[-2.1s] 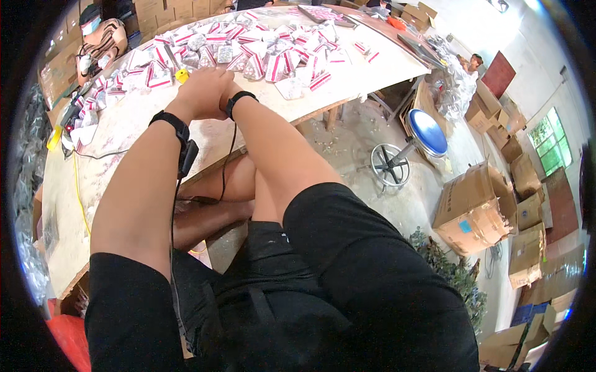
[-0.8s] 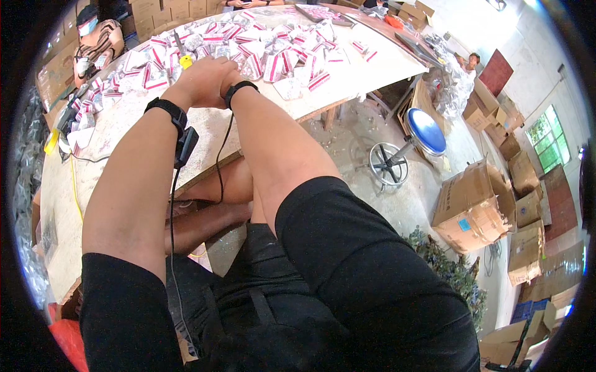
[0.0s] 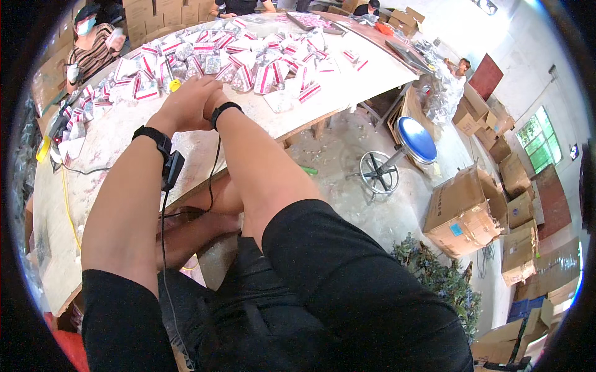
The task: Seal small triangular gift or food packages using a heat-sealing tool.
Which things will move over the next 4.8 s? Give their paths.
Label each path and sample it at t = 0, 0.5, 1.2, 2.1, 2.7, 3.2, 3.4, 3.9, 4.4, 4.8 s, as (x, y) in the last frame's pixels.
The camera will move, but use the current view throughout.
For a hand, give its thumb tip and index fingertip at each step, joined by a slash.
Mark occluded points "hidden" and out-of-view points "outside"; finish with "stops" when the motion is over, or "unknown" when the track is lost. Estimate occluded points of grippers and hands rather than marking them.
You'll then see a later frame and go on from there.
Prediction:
yellow soldering iron: (175, 86) (179, 82) (186, 69) (218, 149) (213, 155) (214, 153) (214, 152) (217, 150) (230, 151) (263, 140)
left hand: (211, 124)/(222, 85) (205, 125)/(219, 86) (202, 112)/(221, 76) (88, 228)/(96, 245) (135, 233)/(130, 242) (133, 232)/(130, 242) (133, 231)/(130, 242) (133, 229)/(130, 239) (144, 236)/(140, 240) (120, 221)/(114, 218)
right hand: (197, 112)/(192, 102) (195, 110)/(191, 99) (193, 101)/(191, 89) (205, 173)/(207, 158) (203, 176)/(203, 163) (203, 174)/(203, 159) (204, 174)/(203, 159) (207, 172)/(206, 157) (218, 175)/(216, 168) (248, 168)/(247, 160)

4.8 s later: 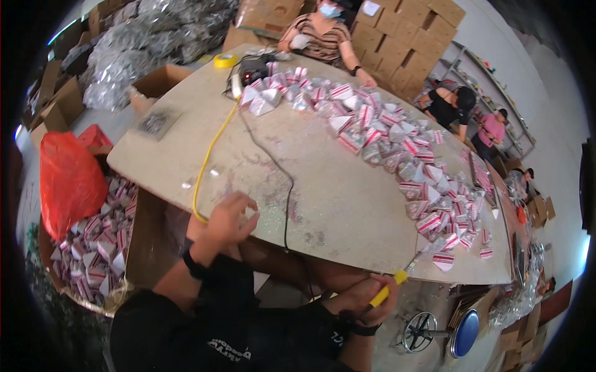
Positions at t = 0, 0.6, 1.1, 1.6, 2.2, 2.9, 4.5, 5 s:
yellow soldering iron: (399, 278) (392, 314) (391, 315) (390, 316) (431, 286) (421, 218) (357, 228) (356, 228)
glittery cake-slice package: (340, 124) (340, 124) (340, 124) (339, 121) (342, 129) (329, 135) (314, 187) (314, 186)
left hand: (254, 215)/(252, 207) (217, 102)/(215, 102) (218, 96)/(219, 86) (331, 134)/(338, 114) (331, 142)/(336, 125) (331, 122)/(336, 128) (311, 168)/(324, 177) (313, 169)/(327, 178)
right hand: (373, 284)/(378, 279) (378, 307)/(398, 306) (376, 308)/(395, 302) (375, 310)/(385, 312) (413, 284)/(418, 285) (420, 234)/(417, 224) (364, 232)/(364, 229) (356, 234)/(368, 229)

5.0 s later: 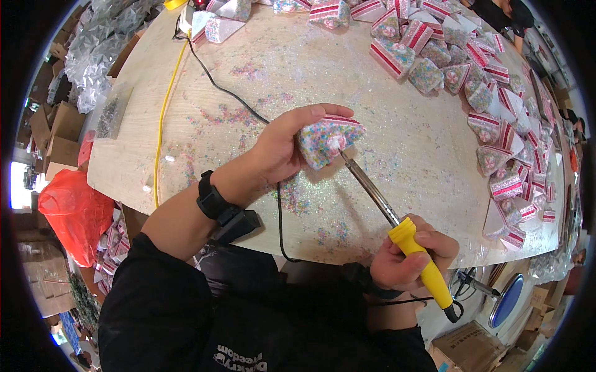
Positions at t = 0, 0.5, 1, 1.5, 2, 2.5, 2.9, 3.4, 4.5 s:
yellow soldering iron: (404, 234) (406, 238) (406, 236) (418, 218) (403, 197) (441, 206) (466, 203) (489, 210) (480, 204)
left hand: (319, 107)/(351, 114) (325, 112)/(353, 118) (331, 119)/(353, 122) (314, 103)/(349, 115) (324, 118)/(347, 123) (327, 118)/(349, 123) (328, 120)/(350, 125) (326, 120)/(349, 124) (146, 221)/(134, 212)
right hand: (402, 249)/(426, 235) (401, 247)/(423, 240) (407, 248)/(423, 237) (398, 234)/(413, 224) (379, 214)/(388, 204) (414, 220)/(426, 208) (424, 230)/(460, 204) (421, 239)/(486, 218) (413, 232)/(484, 209)

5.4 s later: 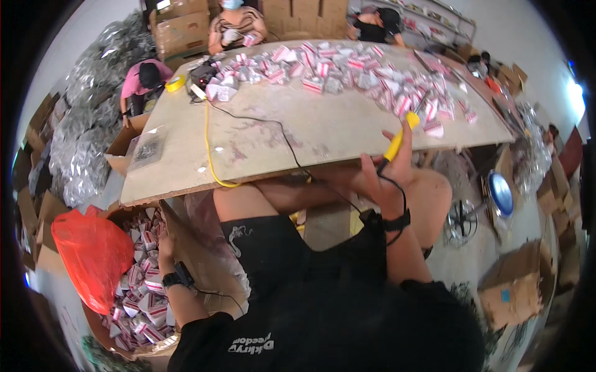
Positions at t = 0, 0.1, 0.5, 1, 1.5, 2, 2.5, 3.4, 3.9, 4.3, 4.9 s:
yellow soldering iron: (411, 122) (403, 119) (407, 124) (417, 135) (438, 137) (413, 133) (383, 93) (422, 90) (330, 83) (336, 94) (330, 98)
glittery cake-slice package: (226, 94) (226, 94) (226, 94) (226, 94) (226, 94) (226, 94) (226, 94) (223, 100) (284, 94) (299, 115) (289, 106)
left hand: (173, 234)/(174, 229) (170, 237)/(170, 231) (170, 238)/(168, 233) (168, 234)/(169, 231) (163, 232)/(165, 228) (174, 244)/(174, 245) (178, 248)/(172, 241) (226, 101)/(214, 96) (286, 103)/(275, 88) (298, 125)/(291, 104) (295, 107)/(281, 95)
right hand: (364, 155)/(403, 123) (358, 157)/(401, 123) (353, 164)/(401, 125) (412, 162)/(418, 137) (449, 161)/(445, 149) (439, 146)/(420, 138) (393, 117)/(396, 102) (428, 111)/(425, 109) (356, 81)/(342, 80) (354, 85)/(343, 88) (337, 95)/(340, 95)

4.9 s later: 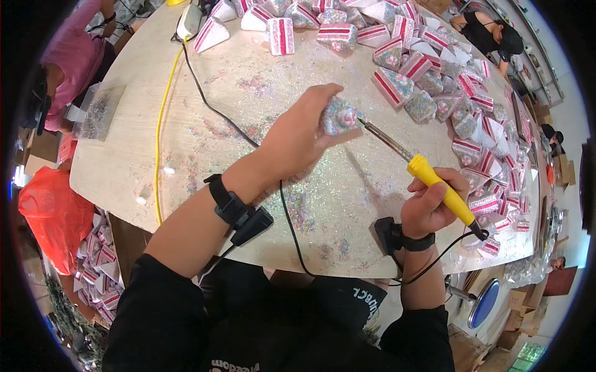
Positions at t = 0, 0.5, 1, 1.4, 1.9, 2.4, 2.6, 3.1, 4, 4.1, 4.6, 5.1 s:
yellow soldering iron: (421, 168) (415, 168) (414, 167) (415, 168) (416, 169) (426, 172) (416, 169) (411, 167) (440, 146) (447, 145) (442, 147) (427, 129)
glittery cake-slice package: (341, 117) (342, 120) (343, 119) (345, 120) (346, 122) (346, 120) (343, 120) (345, 120) (332, 102) (335, 99) (306, 63) (45, 247)
left hand: (351, 133)/(337, 90) (331, 139)/(347, 98) (345, 138)/(343, 102) (342, 136)/(350, 100) (350, 138)/(348, 103) (336, 135)/(348, 103) (332, 136)/(349, 102) (331, 137)/(348, 101) (326, 127)/(326, 83) (326, 121)/(325, 78) (303, 88)/(284, 40) (61, 228)/(41, 238)
right hand: (438, 185)/(439, 172) (428, 184)/(435, 171) (426, 182)/(433, 169) (430, 182)/(436, 170) (430, 180)/(433, 168) (440, 186)/(439, 169) (430, 182)/(435, 168) (419, 180)/(425, 165) (432, 168)/(450, 150) (435, 167)/(453, 150) (432, 167)/(447, 150) (426, 148)/(437, 129)

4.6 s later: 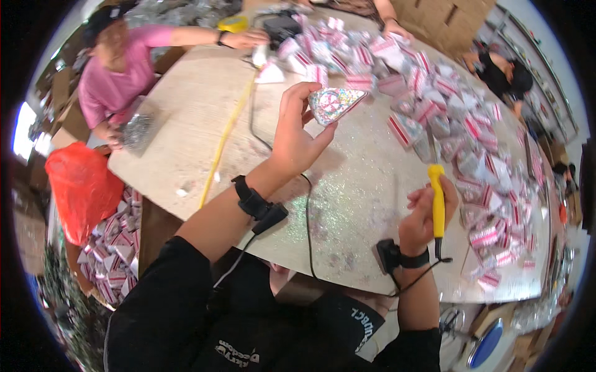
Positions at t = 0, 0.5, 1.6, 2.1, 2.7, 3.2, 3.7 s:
yellow soldering iron: (436, 175) (425, 161) (429, 164) (432, 182) (415, 196) (407, 199) (406, 197)
glittery cake-slice package: (332, 104) (80, 193) hidden hidden hidden hidden hidden
glittery cake-slice package: (318, 75) (318, 75) (337, 97) (333, 158) (345, 163) stops
left hand: (329, 124)/(318, 86) (91, 196)/(68, 195) (337, 104)/(328, 77) (342, 173)/(339, 145) (345, 176)/(356, 148) (338, 174)/(355, 151) (332, 169)/(355, 151)
right hand: (428, 192)/(440, 177) (423, 176)/(433, 161) (413, 181)/(429, 165) (427, 194)/(438, 183) (428, 194)/(426, 195) (416, 194)/(416, 198) (417, 192)/(415, 195)

